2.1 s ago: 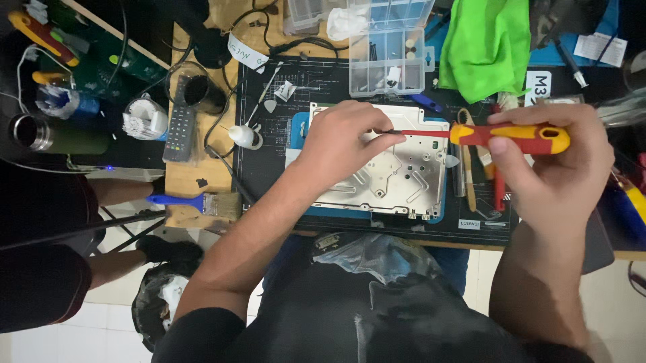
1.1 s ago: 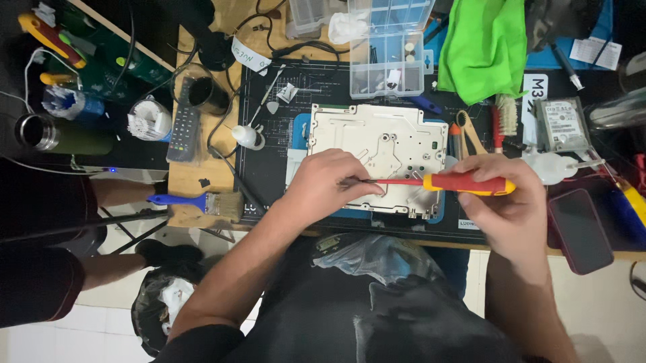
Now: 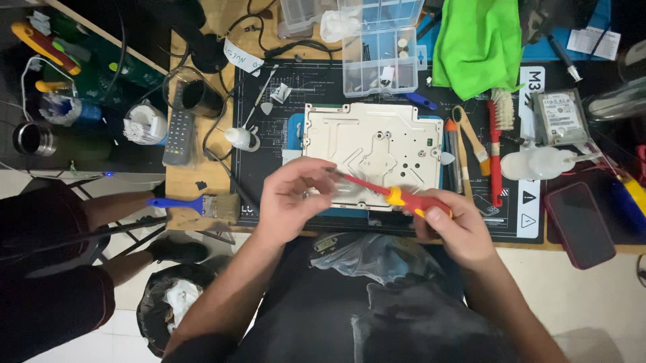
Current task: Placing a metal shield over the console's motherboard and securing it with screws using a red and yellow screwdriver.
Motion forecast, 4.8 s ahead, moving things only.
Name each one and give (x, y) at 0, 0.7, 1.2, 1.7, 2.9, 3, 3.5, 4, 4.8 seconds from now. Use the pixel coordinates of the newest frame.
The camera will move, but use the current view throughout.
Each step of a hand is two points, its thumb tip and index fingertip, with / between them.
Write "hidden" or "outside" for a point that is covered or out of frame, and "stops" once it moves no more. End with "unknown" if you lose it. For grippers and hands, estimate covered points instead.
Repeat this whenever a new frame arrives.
red and yellow screwdriver: (399, 198) (387, 207) (367, 199) (379, 198) (358, 189) (363, 190) (367, 197) (367, 200) (352, 193)
left hand: (336, 200)/(331, 166) (325, 192)/(328, 167) (350, 196)/(351, 186) (359, 201)/(360, 186) (337, 190)/(337, 187) (340, 193)/(342, 185) (345, 199)/(346, 191) (345, 200)/(346, 190) (332, 185)/(336, 180)
right hand: (426, 209)/(406, 208) (423, 210)/(396, 240) (388, 236)/(392, 191) (416, 208)/(399, 206) (405, 203)/(402, 178) (412, 203)/(408, 179) (413, 210)/(411, 185) (405, 218)/(402, 190) (447, 94)/(466, 70)

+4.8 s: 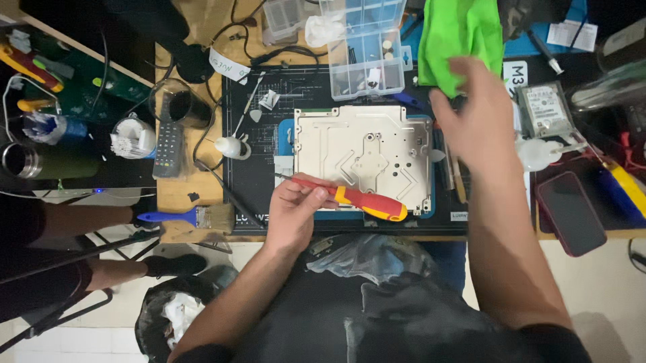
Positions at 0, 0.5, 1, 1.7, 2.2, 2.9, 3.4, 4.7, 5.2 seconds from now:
red and yellow screwdriver: (345, 196) (340, 196) (334, 195) (340, 198) (335, 192) (332, 204) (337, 207) (338, 205) (429, 157)
green microfiber cloth: (460, 38) (457, 24) (452, 40) (444, 68) (442, 77) stops
small flat metal bracket: hidden hidden hidden hidden hidden (402, 156) (369, 164) stops
left hand: (325, 189)/(329, 184) (320, 189)/(327, 187) (314, 188)/(320, 187) (319, 191)/(328, 187) (314, 184)/(318, 179) (314, 185)/(321, 183) (324, 191)/(329, 187) (327, 190)/(331, 187) (377, 190)/(371, 162)
right hand: (433, 92)/(449, 69) (467, 40)/(469, 25) unknown

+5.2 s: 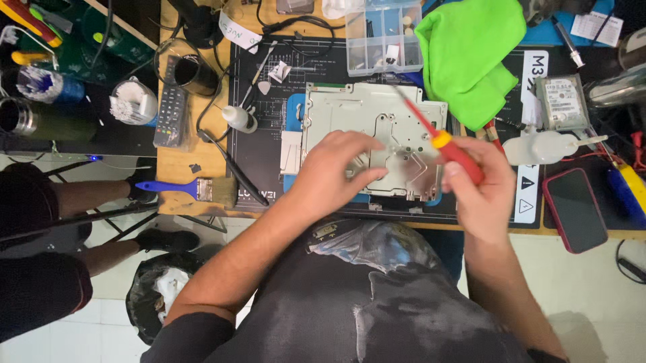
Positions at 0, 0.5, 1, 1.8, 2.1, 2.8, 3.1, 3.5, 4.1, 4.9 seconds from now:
red and yellow screwdriver: (442, 141) (458, 142) (463, 140) (469, 137) (417, 146) (430, 117) (420, 138) (408, 153) (408, 158) (377, 210)
small flat metal bracket: (383, 139) (381, 148) (377, 137) (341, 120) (322, 137) (273, 154) (274, 151) (280, 152) (293, 162) (337, 158)
left hand: (387, 172)/(383, 142) (386, 182)/(386, 130) (386, 171)/(383, 104) (289, 105)/(367, 111) (266, 125)/(333, 123) (217, 151)/(300, 133) (217, 150)/(302, 130) (226, 148)/(306, 137) (235, 157)/(322, 141) (294, 143)/(370, 145)
right hand: (446, 164)/(452, 144) (461, 162)/(466, 144) (464, 162)/(472, 143) (475, 158)/(478, 143) (429, 163)/(432, 143) (437, 133)/(442, 113) (428, 153)/(429, 132) (412, 170)/(420, 142) (455, 165)/(462, 186) (433, 72)/(459, 39)

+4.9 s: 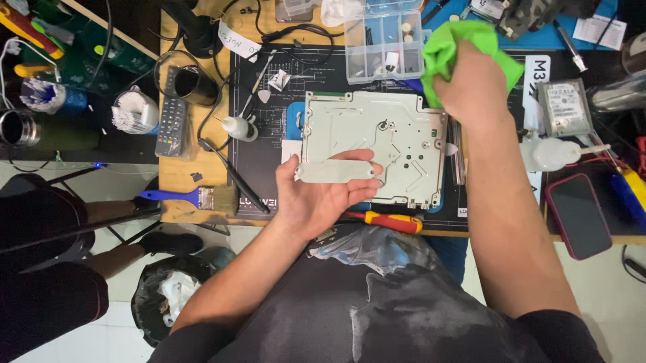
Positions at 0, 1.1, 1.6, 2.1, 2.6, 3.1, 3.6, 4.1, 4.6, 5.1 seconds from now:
red and yellow screwdriver: (378, 219) (378, 219) (378, 219) (378, 219) (378, 219) (378, 219) (378, 219) (380, 220) (533, 206) (434, 159)
green microfiber cloth: (469, 55) (407, 136) (414, 129) (401, 140) (495, 66) (486, 70) stops
small flat metal bracket: (336, 171) (357, 144) (359, 135) (350, 144) (368, 180) (354, 157) (363, 172) (327, 144) (371, 161) (389, 169)
left hand: (294, 156)/(370, 156) (346, 132)/(384, 122) (320, 124)/(382, 112) (332, 130)/(385, 125) (328, 122)/(390, 134) (313, 120)/(333, 141) (342, 161)/(343, 152) (318, 159)/(323, 157) (361, 171)/(362, 151) (380, 186)/(386, 162)
right hand: (434, 79)/(460, 45) (403, 153)/(425, 122) (410, 173)/(408, 128) (390, 182)/(385, 132) (502, 67)/(515, 25) (367, 188)/(383, 167) (390, 205)/(393, 197) (410, 237)/(406, 222) (567, 186)/(539, 180) (399, 160)/(408, 159)

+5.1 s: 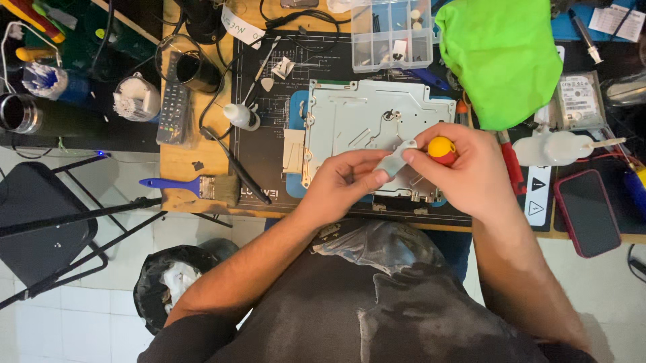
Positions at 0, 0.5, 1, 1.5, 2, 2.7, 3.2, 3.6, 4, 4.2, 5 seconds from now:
red and yellow screwdriver: (441, 150) (491, 65) (434, 129) (436, 154) (596, 115) (403, 111) (449, 104) (451, 119) (437, 154) (463, 146) (510, 147)
green microfiber cloth: (499, 58) (493, 36) (465, 49) (466, 73) (505, 87) (496, 98) stops
small flat metal bracket: (395, 160) (389, 146) (390, 133) (391, 119) (391, 104) (348, 159) (387, 135) stops
small black screw: hidden hidden hidden hidden hidden hidden hidden hidden hidden (397, 155) (406, 165)
left hand: (384, 178)/(391, 154) (378, 141)/(395, 140) (379, 77)/(437, 72) (375, 76)/(444, 72) (337, 83)/(401, 87) (348, 162)/(352, 142) (386, 147)/(381, 133) (392, 141)/(390, 105) (402, 162)/(403, 143) (393, 162)/(395, 156) (401, 172)/(403, 168)
right hand: (405, 151)/(415, 150) (485, 77)/(492, 57) (417, 117)/(415, 99) (425, 128)/(413, 119) (565, 82)/(578, 63) (391, 114)/(395, 108) (428, 99)/(432, 96) (426, 111)/(429, 111) (406, 149)/(406, 151) (432, 143)/(434, 146) (640, 90)/(576, 135)

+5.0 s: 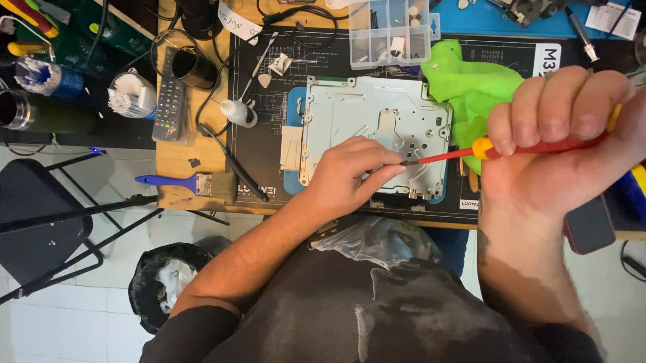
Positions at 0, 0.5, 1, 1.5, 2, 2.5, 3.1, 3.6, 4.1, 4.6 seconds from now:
red and yellow screwdriver: (510, 144) (501, 142) (531, 154) (513, 157) (509, 159) (485, 154) (504, 119) (460, 97) (447, 97) (417, 90)
small black screw: (405, 162) (406, 162) (401, 159) (409, 167) (408, 169) (384, 161) (403, 119) (388, 110) stops
left hand: (399, 169)/(402, 165) (401, 169)/(403, 165) (396, 165)/(401, 166) (402, 171)/(415, 174) (400, 172)/(415, 183) (380, 165)/(389, 166) (384, 165)/(388, 134) (383, 171)/(386, 139) stops
right hand: (640, 88)/(575, 132) (632, 104)/(562, 124) outside/(601, 146) outside/(610, 148) (643, 138)/(601, 153) (535, 150)/(538, 125) (506, 123)/(552, 99) (454, 96)/(487, 80) (435, 101)/(462, 79) (414, 103)/(420, 79)

